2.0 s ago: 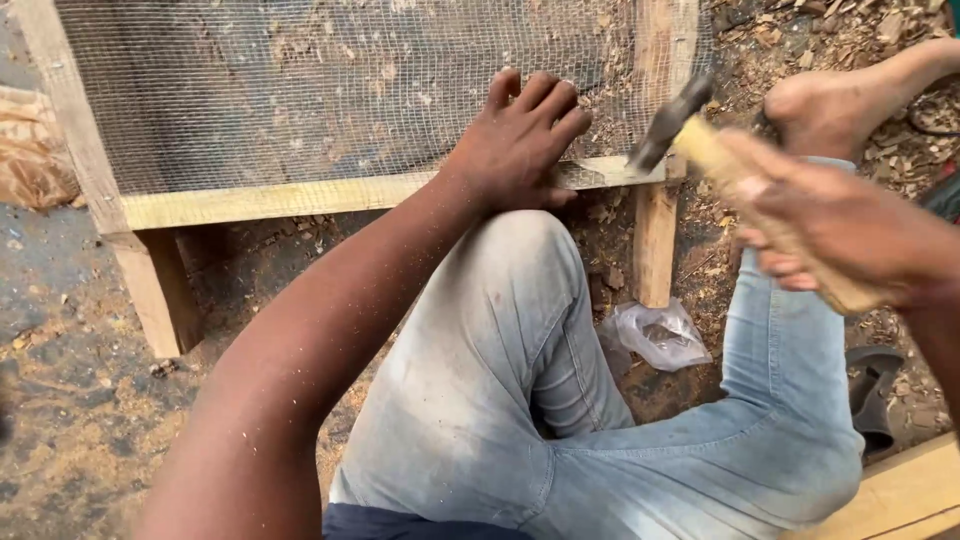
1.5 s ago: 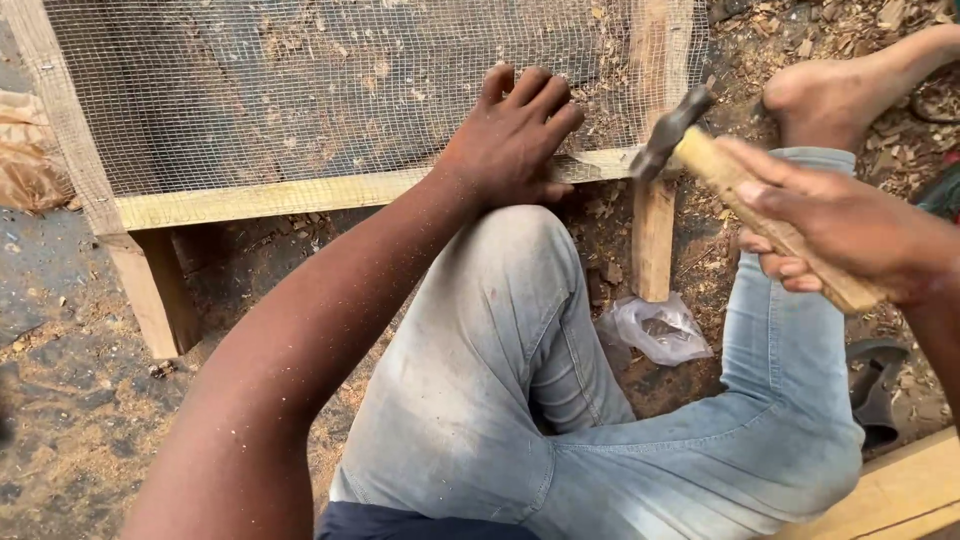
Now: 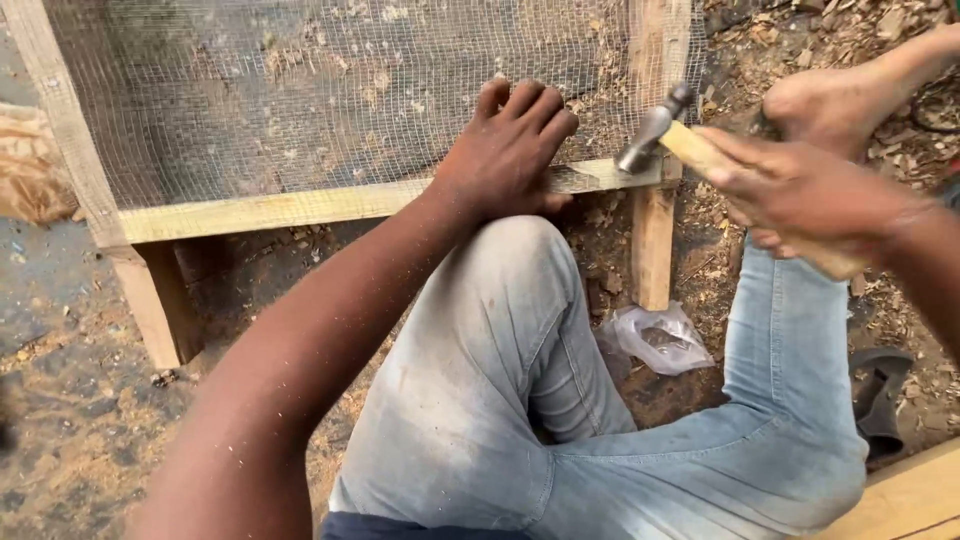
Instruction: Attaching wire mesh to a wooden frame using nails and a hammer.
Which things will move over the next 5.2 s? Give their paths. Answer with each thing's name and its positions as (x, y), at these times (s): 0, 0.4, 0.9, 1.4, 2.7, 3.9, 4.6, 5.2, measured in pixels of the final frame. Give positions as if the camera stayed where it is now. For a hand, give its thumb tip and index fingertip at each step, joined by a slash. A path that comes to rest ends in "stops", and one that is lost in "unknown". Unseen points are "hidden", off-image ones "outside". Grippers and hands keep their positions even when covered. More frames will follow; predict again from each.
ball-peen hammer with wooden handle: (714, 168) (795, 36) (743, 85) (825, 106) (739, 208) (695, 210) stops
left hand: (564, 208)/(565, 115) (561, 203)/(562, 113) (566, 202)/(564, 116) (571, 202)/(571, 115) (570, 198)/(560, 123) (479, 216)/(474, 153) (468, 198)/(461, 178) (465, 200)/(466, 179)
right hand: (769, 202)/(749, 195) (715, 177)/(702, 182) (766, 150)/(755, 165) (747, 210)/(751, 215) (722, 265)/(779, 212) (633, 332)/(629, 311) (628, 319)/(633, 309) (654, 330)/(641, 318)

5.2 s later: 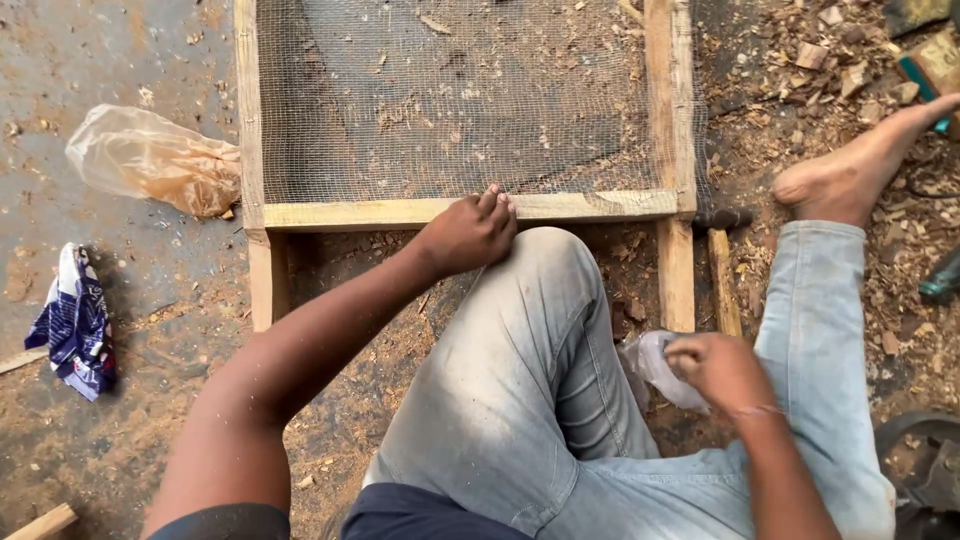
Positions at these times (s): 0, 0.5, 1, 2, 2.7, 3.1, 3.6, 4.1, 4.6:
small metal nail: hidden (539, 188) (533, 190) (521, 183) (518, 189) (522, 188) (520, 184) (527, 192) (528, 190)
left hand: (504, 220)/(506, 204) (502, 218)/(506, 200) (505, 215)/(506, 198) (517, 191)/(517, 179) (517, 198)/(514, 184) (520, 201)/(513, 184) (520, 213)/(505, 186) (526, 198)/(522, 191) (531, 198)/(525, 184)
right hand: (677, 364)/(664, 353) (543, 183)/(543, 179) (536, 182)/(541, 180) (530, 185)/(531, 182) (527, 190)/(530, 187) (527, 178)/(529, 175) (527, 181)/(527, 178) (538, 197)/(534, 189) (743, 221)/(764, 199)

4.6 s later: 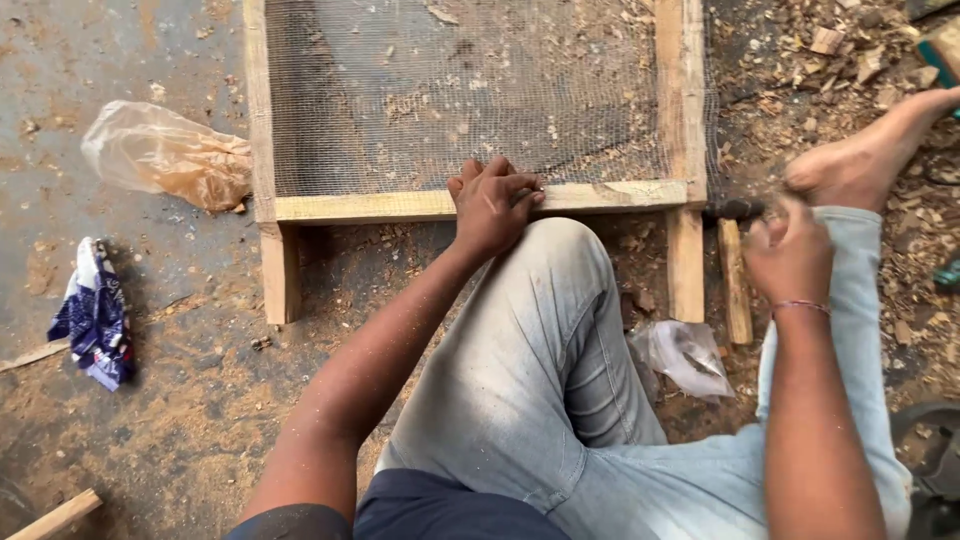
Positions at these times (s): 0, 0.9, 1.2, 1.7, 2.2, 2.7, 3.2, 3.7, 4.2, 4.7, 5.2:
ball-peen hammer with wooden handle: (732, 264) (642, 229) (643, 245) (653, 252) (652, 249) (656, 250) (648, 240) (592, 202) (626, 169) (611, 169) (587, 202)
right hand: (754, 224)/(776, 203) (642, 274)/(660, 226) (634, 282)/(643, 244) (647, 278)/(656, 245) (647, 277)/(654, 244) (654, 274)/(661, 243) (635, 281)/(651, 240) (587, 257)/(608, 193) (598, 246)/(632, 173) (607, 233)/(646, 164) (603, 231)/(625, 188)

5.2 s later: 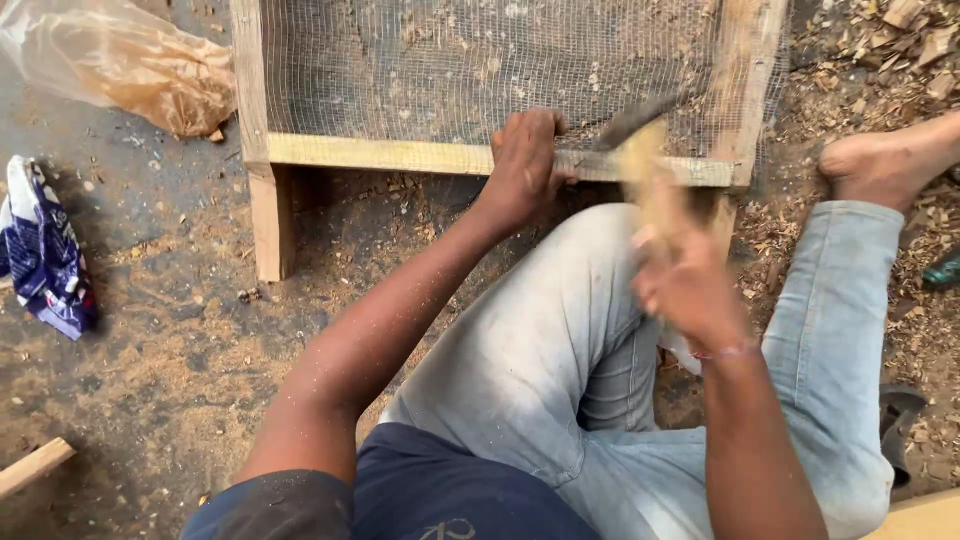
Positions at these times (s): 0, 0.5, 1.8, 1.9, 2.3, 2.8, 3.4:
ball-peen hammer with wooden handle: (651, 175) (646, 196) (697, 212) (655, 198) (617, 196) (620, 190) (678, 160)
left hand: (575, 173)/(565, 133) (545, 168)/(552, 115) (538, 162)/(555, 142) (540, 178)/(546, 127) (557, 195)/(543, 77) (556, 195)/(543, 78) (549, 194)/(541, 78)
right hand: (675, 215)/(699, 166) (642, 259)/(663, 189) (693, 240)/(687, 228) (674, 248)/(695, 195) (661, 232)/(646, 189) (664, 231)/(654, 191) (684, 228)/(676, 182)

